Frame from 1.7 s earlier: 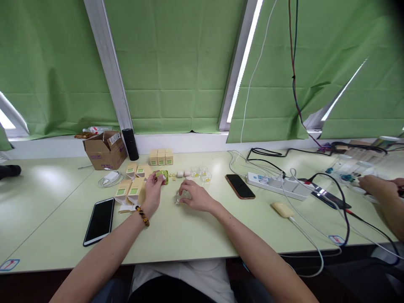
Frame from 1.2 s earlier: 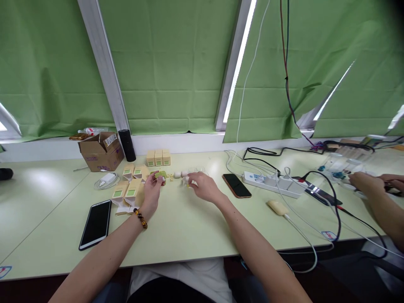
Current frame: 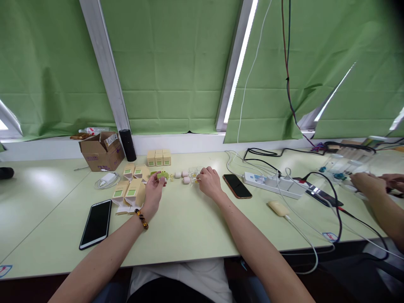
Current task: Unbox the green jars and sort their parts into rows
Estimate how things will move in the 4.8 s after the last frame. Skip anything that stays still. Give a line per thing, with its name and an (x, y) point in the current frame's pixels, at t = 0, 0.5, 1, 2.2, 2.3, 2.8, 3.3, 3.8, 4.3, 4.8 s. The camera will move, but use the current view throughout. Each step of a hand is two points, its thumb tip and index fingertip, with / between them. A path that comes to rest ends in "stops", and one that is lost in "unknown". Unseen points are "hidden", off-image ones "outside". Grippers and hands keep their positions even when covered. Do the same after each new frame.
green jar base: (159, 177) (168, 179) (178, 180) (181, 182) (179, 183) (179, 182) (178, 184) (178, 183) hidden hidden
left hand: (164, 176)/(161, 172) (171, 180)/(167, 178) (173, 182)/(171, 184) (180, 189)/(175, 181) (182, 190)/(175, 182) (175, 188)/(176, 179) (172, 185)/(176, 183) (176, 189)/(179, 178) (177, 191)/(182, 180) (176, 190)/(182, 183)
right hand: (200, 179)/(196, 180) (180, 185)/(180, 177) (176, 190)/(178, 176) (176, 188)/(178, 181) (175, 187)/(179, 184) (181, 182)/(177, 184) (177, 185)/(175, 180) stops

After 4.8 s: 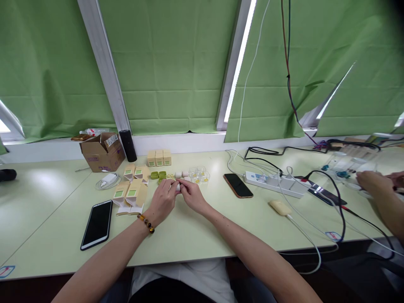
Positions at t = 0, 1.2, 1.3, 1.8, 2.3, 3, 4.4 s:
green jar base: hidden (181, 181) (181, 180) (197, 169) (200, 167) (199, 168) (181, 178)
white egg-shaped insert: (178, 188) (163, 175) (163, 175) (165, 175) (173, 179) (179, 178) hidden
left hand: (177, 190)/(182, 183) (162, 176)/(162, 171) (161, 177)/(162, 171) (163, 174)/(163, 170) (176, 181)/(175, 175) (180, 181)/(181, 178) (173, 188)/(172, 177)
right hand: (179, 185)/(173, 179) (181, 184)/(181, 177) (181, 184)/(181, 177) (198, 169)/(198, 165) (201, 167)/(201, 164) (200, 167)/(200, 164) (183, 184)/(185, 174)

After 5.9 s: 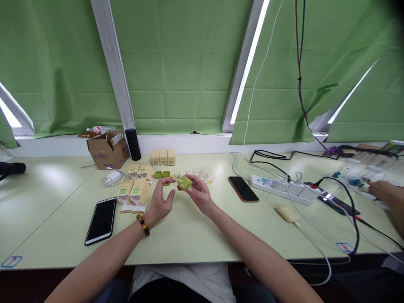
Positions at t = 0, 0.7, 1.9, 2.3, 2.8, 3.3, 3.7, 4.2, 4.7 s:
green jar base: (184, 183) (182, 186) (180, 187) (180, 187) (180, 188) (178, 189) (178, 190) (169, 181) (167, 177)
small yellow ring piece: hidden hidden hidden hidden hidden hidden (181, 190) (184, 190) (187, 177)
left hand: (174, 190)/(173, 182) (175, 186)/(174, 179) (173, 189)/(178, 189) (175, 189)/(178, 185) (180, 193)/(179, 178) (180, 193)/(178, 184) (180, 194)/(181, 186) (171, 186)/(168, 175) (165, 175)/(168, 175)
right hand: (188, 188)/(185, 177) (186, 183)/(183, 184) (180, 193)/(178, 181) (181, 193)/(179, 179) (186, 192)/(180, 180) (184, 190)/(179, 188) (185, 189)/(181, 191) (189, 191)/(182, 192) (191, 178)/(191, 178)

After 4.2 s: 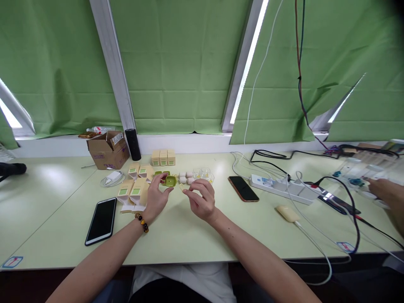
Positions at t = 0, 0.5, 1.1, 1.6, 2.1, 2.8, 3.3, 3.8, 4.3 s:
green jar base: (169, 181) (167, 177) (157, 173) (153, 171) (155, 169) (158, 181) stops
small yellow ring piece: (184, 190) (187, 177) (179, 174) (174, 178) stops
left hand: (171, 186)/(168, 175) (165, 175)/(168, 175) (151, 173)/(160, 176) (150, 171)/(154, 174) (155, 173)/(157, 174) (152, 182)/(155, 185) (150, 184)/(154, 186) (155, 189)/(157, 194) (155, 188)/(158, 193)
right hand: (189, 191)/(182, 192) (191, 178)/(191, 178) (180, 170)/(181, 174) (177, 179)/(174, 181) (176, 181)/(175, 182) (180, 203)/(179, 205) stops

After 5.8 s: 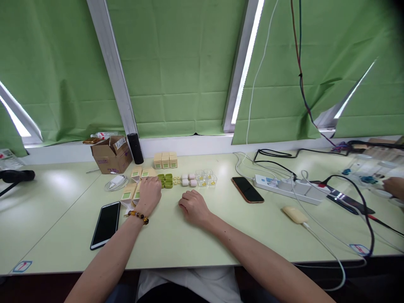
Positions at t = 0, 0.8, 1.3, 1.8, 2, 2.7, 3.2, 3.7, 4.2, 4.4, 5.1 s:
beige carton with green label: (174, 162) (174, 162) (174, 162) (174, 162) (174, 162) (185, 186) (183, 188) (180, 185) (182, 187) stops
left hand: (154, 187)/(160, 188) (154, 168)/(159, 166) (166, 168)/(169, 158) (171, 167)/(173, 161) (173, 166)/(175, 161) (178, 174)/(173, 174) (175, 184)/(179, 181) (177, 187)/(178, 179) (181, 195)/(175, 182) (177, 197)/(180, 187) (178, 194)/(181, 182)
right hand: (184, 205)/(182, 207) (182, 206)/(183, 210) (182, 207)/(181, 209) (181, 207)/(180, 208) (180, 207)/(180, 208) (189, 195)/(193, 174) (187, 197)/(191, 176) (185, 195)/(192, 173) (189, 190)/(190, 174) (188, 194)/(189, 175) (184, 194)/(185, 180)

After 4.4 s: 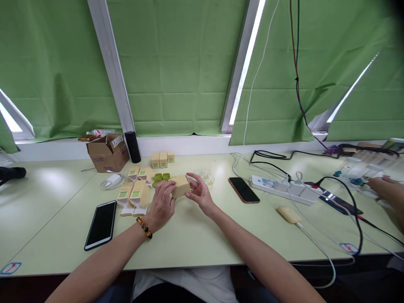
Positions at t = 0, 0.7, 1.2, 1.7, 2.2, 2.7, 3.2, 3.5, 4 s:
left hand: (174, 196)/(177, 187) (176, 193)/(179, 182) (176, 194)/(181, 183) (176, 196)/(181, 184) (178, 197)/(178, 186) (178, 198)/(179, 181) (174, 195)/(177, 177) (174, 195)/(178, 178) (174, 197)/(186, 182)
right hand: (185, 193)/(187, 175) (181, 194)/(183, 179) (184, 194)/(183, 178) (189, 193)/(187, 176) (195, 180)/(199, 171) (198, 188)/(186, 184) (188, 192)/(188, 197) (188, 190)/(183, 187) (185, 189)/(185, 192)

